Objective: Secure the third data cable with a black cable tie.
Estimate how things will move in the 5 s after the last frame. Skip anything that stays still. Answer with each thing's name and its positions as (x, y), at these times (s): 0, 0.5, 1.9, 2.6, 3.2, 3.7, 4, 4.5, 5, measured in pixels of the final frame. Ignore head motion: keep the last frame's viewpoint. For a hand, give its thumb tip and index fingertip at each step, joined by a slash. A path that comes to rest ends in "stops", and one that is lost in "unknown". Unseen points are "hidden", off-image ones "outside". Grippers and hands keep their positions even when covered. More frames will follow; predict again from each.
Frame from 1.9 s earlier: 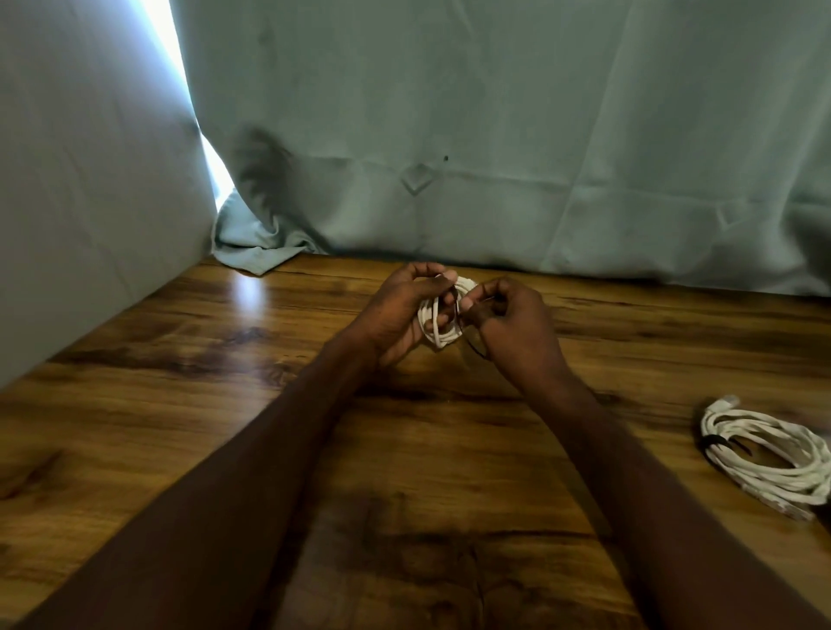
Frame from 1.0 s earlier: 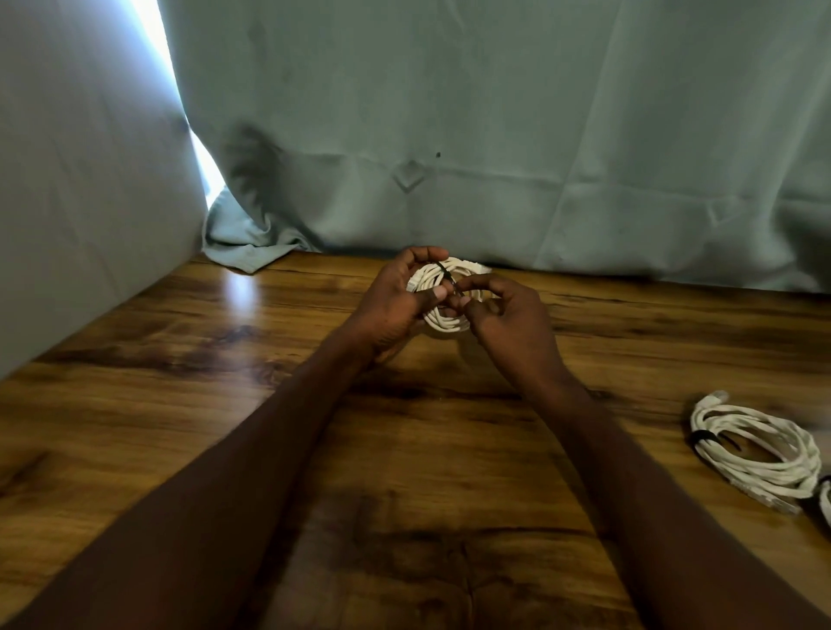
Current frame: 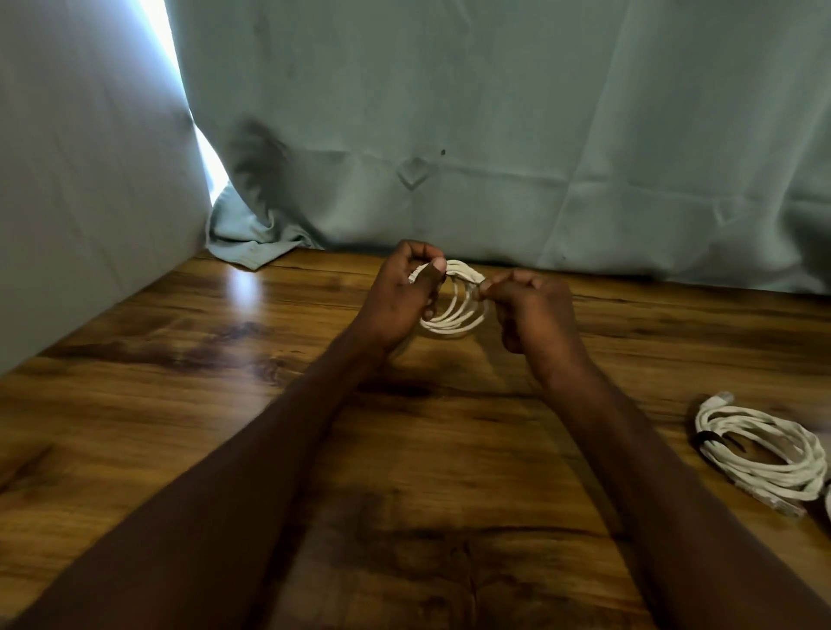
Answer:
coiled white data cable: (449, 297) (435, 300) (461, 323) (478, 298) (461, 309) (463, 319) (465, 312) (455, 310) (458, 316)
black cable tie: (464, 279) (444, 297) (493, 288) (475, 280) (450, 286) (446, 286) (456, 277) (459, 287) (462, 297)
left hand: (440, 264)/(439, 260) (442, 269)/(422, 261) (473, 301)/(472, 291) (478, 275)/(470, 255) (446, 279)/(448, 270) (452, 294)/(442, 289) (460, 283)/(454, 283) (449, 277)/(451, 279) (456, 270)/(457, 283)
right hand: (489, 287)/(480, 294) (454, 309)/(449, 313) (530, 263)/(517, 264) (477, 304)/(469, 317) (466, 315)/(456, 323) (471, 315)/(467, 280) (474, 307)/(469, 275) (481, 293)/(469, 270) (467, 274)/(463, 271)

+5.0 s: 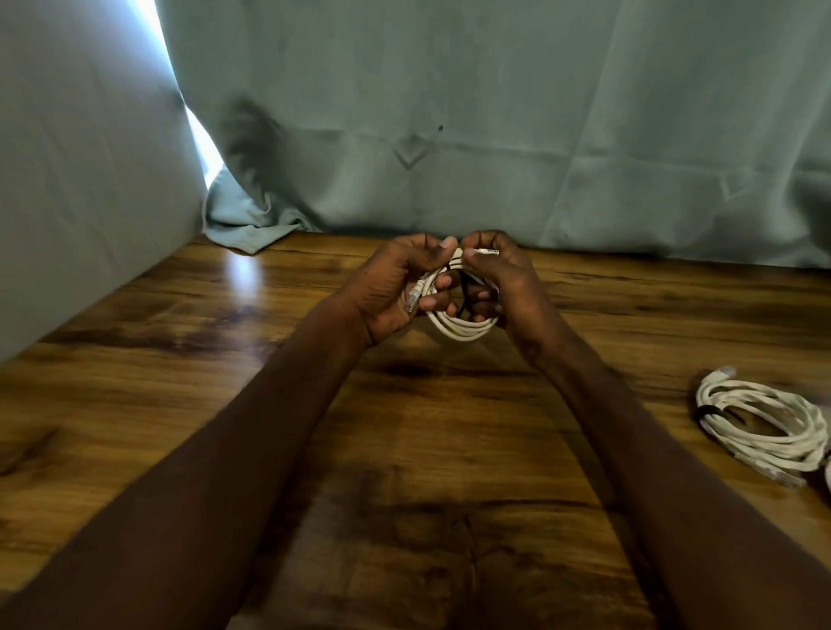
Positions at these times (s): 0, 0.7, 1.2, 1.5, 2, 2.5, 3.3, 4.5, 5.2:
coiled white data cable: (457, 295) (466, 307) (453, 307) (445, 304) (440, 298) (465, 309) (500, 324) (453, 306) (457, 309)
black cable tie: (461, 275) hidden hidden hidden (455, 257) (482, 254) (504, 285) (461, 273) (471, 258)
left hand: (455, 248)/(456, 261) (457, 270)/(475, 299) (442, 276)/(451, 290) (429, 302)/(446, 294) (439, 278)/(436, 283) (457, 280)/(452, 267) (500, 305)/(503, 280) (446, 279)/(451, 275) (459, 275)/(449, 264)
right hand: (465, 252)/(462, 249) (486, 253)/(474, 264) (467, 280)/(457, 260) (433, 307)/(430, 285) (451, 292)/(457, 288) (478, 252)/(479, 259) (504, 260)/(500, 263) (472, 277)/(460, 260) (461, 270)/(460, 267)

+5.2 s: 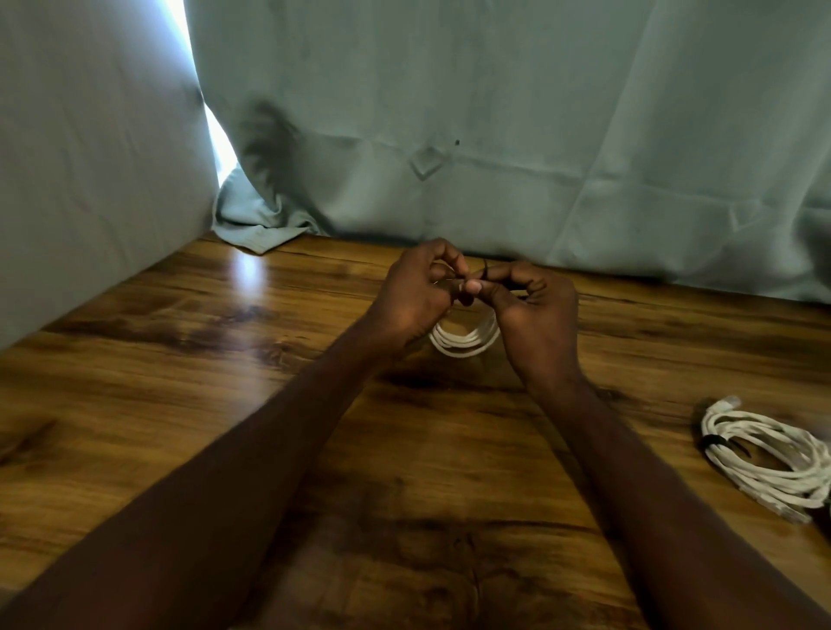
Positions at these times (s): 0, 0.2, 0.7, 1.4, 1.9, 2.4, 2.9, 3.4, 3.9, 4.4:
black cable tie: (483, 273) (473, 291) (487, 276) (471, 282) (476, 286) (468, 284) (479, 288) (467, 281) (477, 285) (473, 283)
left hand: (469, 289)/(459, 277) (465, 295)/(467, 283) (480, 309)/(477, 280) (476, 301)/(464, 281) (482, 302)/(472, 283) (473, 302)/(463, 281) (486, 305)/(475, 284) (473, 299)/(460, 276) (482, 301)/(473, 279) (478, 299)/(473, 279)
right hand: (473, 284)/(471, 281) (480, 277)/(481, 267) (487, 274)/(491, 264) (495, 270)/(499, 263) (495, 283)/(492, 286) (487, 286)/(475, 275) (500, 288)/(493, 284) (491, 285)/(479, 268) (500, 283)/(489, 274) (492, 286)/(481, 274)

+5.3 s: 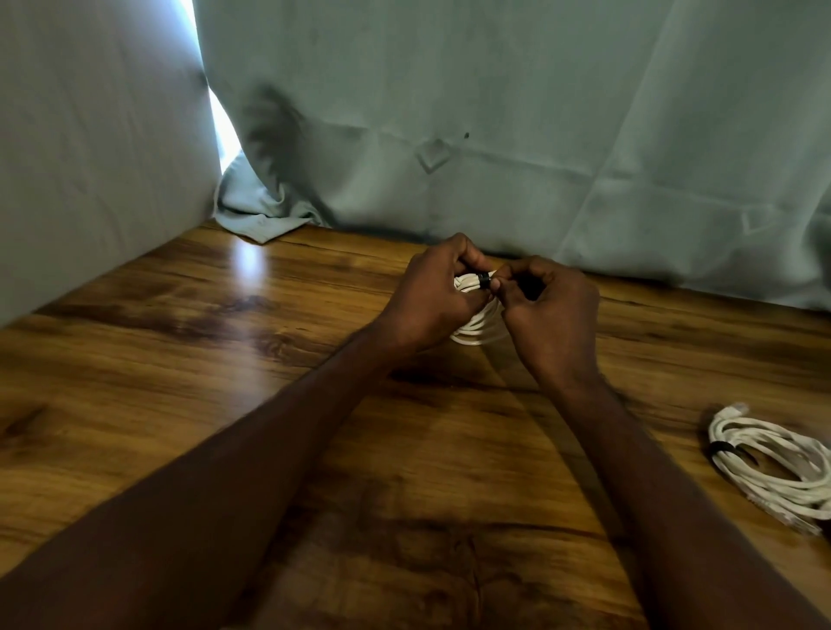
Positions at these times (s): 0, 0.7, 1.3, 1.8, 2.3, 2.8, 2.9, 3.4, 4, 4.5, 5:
left hand: (493, 292)/(482, 275) (485, 297)/(478, 273) (487, 297)/(477, 271) (489, 299)/(479, 273) (486, 299)/(478, 274) (487, 301)/(479, 276) (487, 303)/(479, 277) (486, 295)/(482, 276) (476, 292)/(491, 281) (468, 290)/(482, 278) (463, 291)/(477, 277)

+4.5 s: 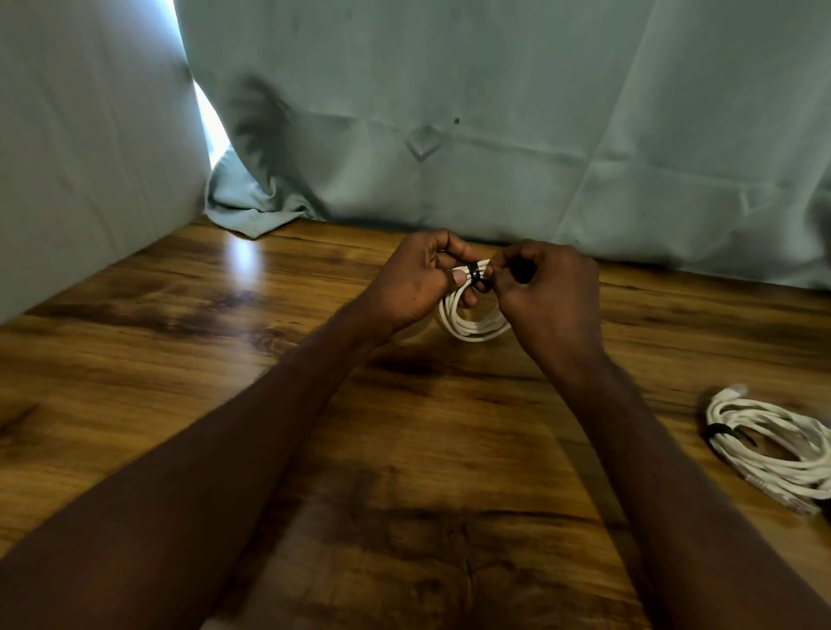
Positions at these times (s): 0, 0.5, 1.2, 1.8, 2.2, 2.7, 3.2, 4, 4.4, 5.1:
right hand: (497, 264)/(490, 260) (487, 267)/(481, 259) (493, 271)/(491, 264) (488, 267)/(484, 261) (484, 273)/(482, 268) (486, 274)/(484, 268) (488, 276)/(486, 268) (483, 279)/(481, 274) (482, 278)/(486, 268) (484, 279)/(486, 265)

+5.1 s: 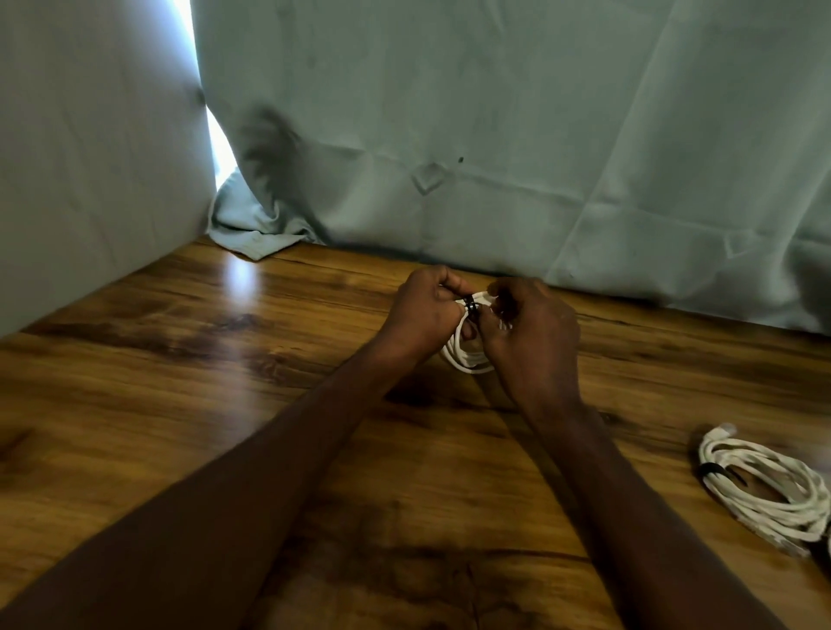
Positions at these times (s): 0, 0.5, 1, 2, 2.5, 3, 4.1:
coiled white data cable: (470, 335) (462, 341) (469, 344) (481, 345) (478, 341) (471, 322) (480, 314)
black cable tie: (471, 307) (464, 310) (469, 311) (475, 313) (473, 310) (468, 288) (482, 280)
left hand: (456, 315)/(469, 297) (445, 317)/(464, 299) (453, 319)/(472, 306) (453, 320)/(472, 306) (457, 317)/(472, 302) (452, 296)/(468, 283) (460, 280)/(481, 277)
right hand: (486, 313)/(488, 299) (476, 313)/(473, 311) (488, 315)/(473, 300) (479, 313)/(472, 300) (480, 307)/(478, 296) (496, 299)/(478, 291) (509, 291)/(492, 291)

